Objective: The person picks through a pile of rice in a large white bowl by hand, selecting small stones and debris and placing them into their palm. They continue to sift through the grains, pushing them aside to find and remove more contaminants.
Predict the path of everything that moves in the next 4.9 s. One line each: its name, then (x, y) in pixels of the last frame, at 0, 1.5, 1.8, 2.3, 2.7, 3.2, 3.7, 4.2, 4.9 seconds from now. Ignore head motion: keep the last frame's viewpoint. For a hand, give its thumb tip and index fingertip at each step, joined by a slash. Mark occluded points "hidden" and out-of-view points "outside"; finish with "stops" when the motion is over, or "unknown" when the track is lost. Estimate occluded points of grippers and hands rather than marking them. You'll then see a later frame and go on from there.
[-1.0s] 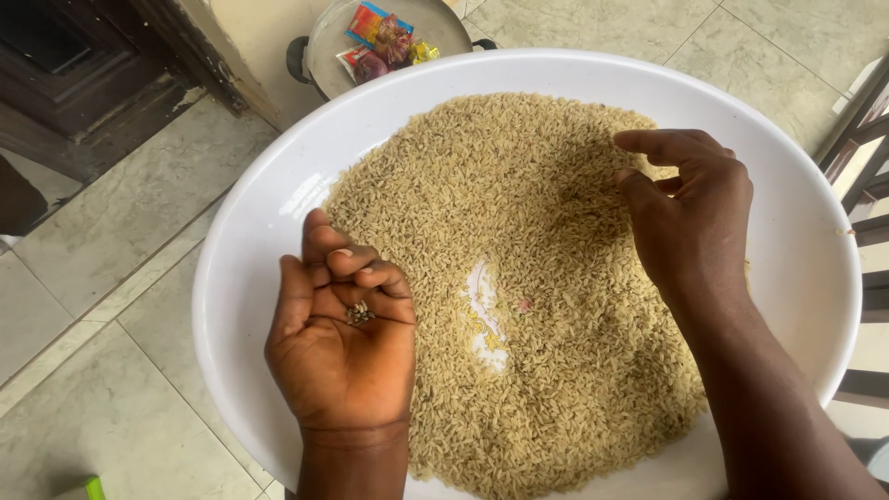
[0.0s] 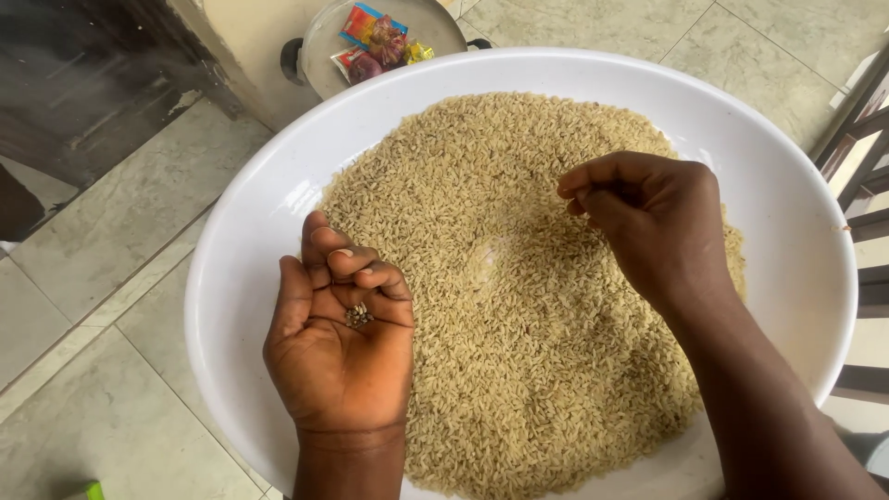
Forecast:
small dark stones and debris: (360, 315) (365, 316) (366, 316) (367, 316) (369, 317) (370, 315) (374, 318) (385, 314) (374, 318)
left hand: (285, 256)/(316, 219) (293, 256)/(324, 221) (296, 256)/(326, 223) (301, 256)/(331, 224) (303, 255)/(334, 223) (310, 251)/(343, 220) (314, 250)/(351, 223) (326, 243)/(370, 219) (312, 249)/(351, 218)
right hand: (585, 195)/(568, 189) (508, 263)/(501, 248) (506, 264)/(499, 250) (493, 278)/(490, 264) (498, 268)/(503, 266) (520, 239)/(505, 235) (523, 236)/(508, 235) (516, 232)/(509, 231) (636, 164)/(637, 119)

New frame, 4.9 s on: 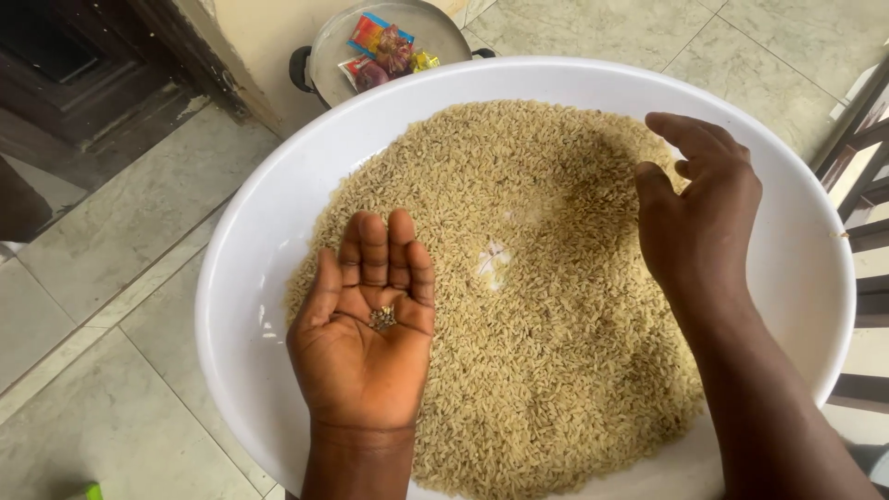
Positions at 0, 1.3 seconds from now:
left hand: (323, 249)/(362, 219) (315, 261)/(349, 234)
right hand: (642, 169)/(643, 125) (628, 198)/(574, 180)

